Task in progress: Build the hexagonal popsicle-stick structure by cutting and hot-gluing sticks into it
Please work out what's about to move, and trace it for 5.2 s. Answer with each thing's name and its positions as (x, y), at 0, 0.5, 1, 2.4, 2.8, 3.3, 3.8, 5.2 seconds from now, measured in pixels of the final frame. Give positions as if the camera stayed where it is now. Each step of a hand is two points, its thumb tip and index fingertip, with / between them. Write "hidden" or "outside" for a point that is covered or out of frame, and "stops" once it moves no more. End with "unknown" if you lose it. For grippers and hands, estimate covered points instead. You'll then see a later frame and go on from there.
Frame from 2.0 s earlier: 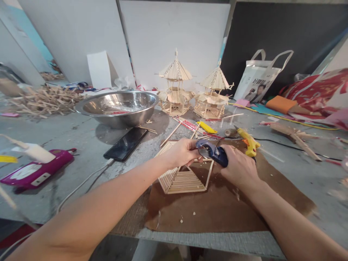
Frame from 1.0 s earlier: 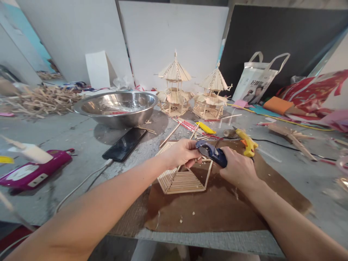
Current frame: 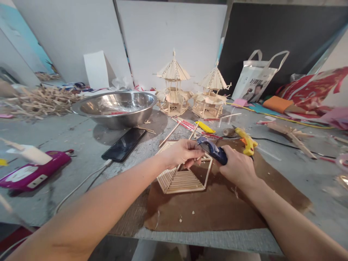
left hand: (206, 154)/(202, 158) (204, 151)/(199, 148) (206, 152)/(203, 150) (203, 156)/(200, 157) (203, 156)/(202, 156) (204, 157)/(203, 157) (205, 158)/(204, 157) (204, 158)/(201, 160)
right hand: (221, 160)/(221, 152) (220, 158)/(219, 146) (213, 160)/(216, 147) (217, 158)/(219, 145) (219, 160)/(217, 150) (220, 161)/(218, 150) (223, 163)/(219, 152) (219, 159)/(220, 150)

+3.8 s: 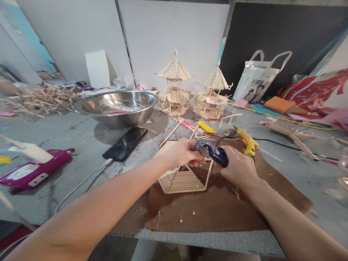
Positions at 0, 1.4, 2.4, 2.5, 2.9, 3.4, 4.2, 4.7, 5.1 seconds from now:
short wooden stick piece: hidden (202, 155) (187, 172) stops
left hand: (206, 158)/(205, 157) (205, 158)/(202, 160) (187, 173)/(188, 171) stops
right hand: (224, 163)/(220, 152) (220, 159)/(220, 150) (212, 161)/(224, 153) (212, 162)/(223, 153) (212, 162)/(223, 155) (212, 162)/(221, 153) (214, 160)/(220, 151) stops

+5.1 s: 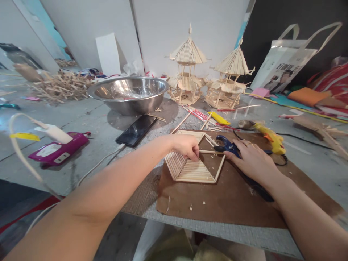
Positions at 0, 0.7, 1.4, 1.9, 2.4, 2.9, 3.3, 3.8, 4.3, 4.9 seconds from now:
blue cutting pliers: (234, 150) (236, 157) stops
yellow hot glue gun: (271, 136) (269, 134) (268, 134) (283, 120) (327, 116) (312, 116) (305, 117) (303, 117) stops
left hand: (198, 163)/(196, 162) (197, 161)/(194, 160) (198, 162)/(196, 161) (198, 162)/(196, 162) (197, 162)/(195, 160) (197, 162)/(193, 163) (195, 162)/(194, 163) (196, 161)/(194, 163) (192, 164)/(194, 163) (191, 159)/(195, 162)
right hand: (226, 152)/(232, 143) (271, 130)/(275, 132) (267, 138)/(273, 138) (288, 128)/(288, 128) (299, 125)/(301, 124) (283, 129)/(289, 128) (279, 129)/(285, 129) (278, 129)/(283, 129) (277, 129)/(282, 129) (275, 130)/(280, 130)

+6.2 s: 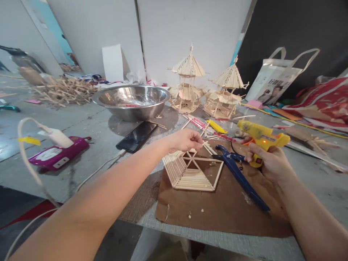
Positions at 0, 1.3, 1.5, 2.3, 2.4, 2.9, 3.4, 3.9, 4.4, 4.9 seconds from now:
yellow hot glue gun: (263, 137) (247, 147) (247, 147) (247, 147) (246, 146) (244, 152) (242, 152) (241, 152) (240, 151) (249, 148)
short wooden stick piece: (205, 143) (209, 139) (209, 139) (209, 139) (209, 138) (202, 134) (204, 134) (204, 134) (203, 134) (194, 164)
left hand: (203, 148)/(204, 147) (208, 140)/(208, 145) (209, 140)/(208, 145) (209, 141)/(208, 146) (209, 140)/(208, 145) (204, 132)/(203, 135) (206, 133)/(204, 137) (206, 133)/(204, 137) (206, 135)/(203, 139) (197, 166)/(197, 164)
right hand: (250, 145)/(247, 142) (235, 154)/(236, 155) (235, 154)/(237, 155) (235, 154)/(238, 158) (235, 153)/(238, 158) (231, 160)/(230, 155) (230, 159)/(231, 155) (229, 160)/(231, 156) (231, 159)/(231, 154) (235, 155)/(235, 149)

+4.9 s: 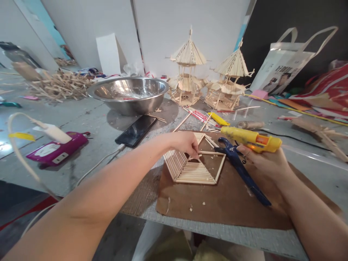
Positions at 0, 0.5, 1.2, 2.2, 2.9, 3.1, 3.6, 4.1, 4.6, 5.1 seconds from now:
yellow hot glue gun: (253, 140) (238, 149) (225, 156) (228, 156) (239, 149) stops
right hand: (238, 148)/(237, 141) (231, 155)/(232, 156) (220, 164)/(217, 161) (223, 164)/(221, 164) (233, 158)/(238, 164) (234, 156)/(237, 161) stops

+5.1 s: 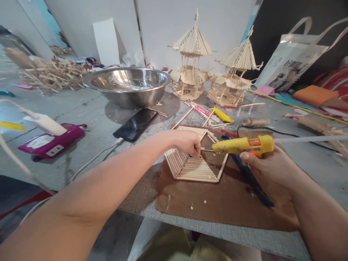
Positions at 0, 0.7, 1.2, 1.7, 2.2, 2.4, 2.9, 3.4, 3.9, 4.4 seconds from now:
yellow hot glue gun: (245, 145) (245, 146) (246, 145) (245, 146) (245, 145) (245, 145) (256, 136) (283, 126) (275, 130) (271, 129)
long wooden stick: (183, 118) (183, 118) (183, 118) (183, 118) (183, 118) (183, 118) (183, 118) (189, 110) stops
left hand: (197, 159)/(198, 158) (197, 158)/(199, 158) (197, 158)/(199, 159) (197, 158)/(198, 159) (196, 158)/(199, 159) (197, 158)/(199, 160) (199, 142)/(196, 147) (193, 115)/(191, 117) (192, 121)/(188, 124) (190, 123)/(188, 124)
right hand: (239, 154)/(242, 157) (239, 154)/(240, 155) (239, 154)/(239, 155) (239, 156)/(238, 155) (238, 155)/(238, 155) (238, 156)/(239, 155) (247, 142)/(250, 152) (265, 132)/(272, 130) (271, 130)/(275, 131) (269, 132)/(267, 133)

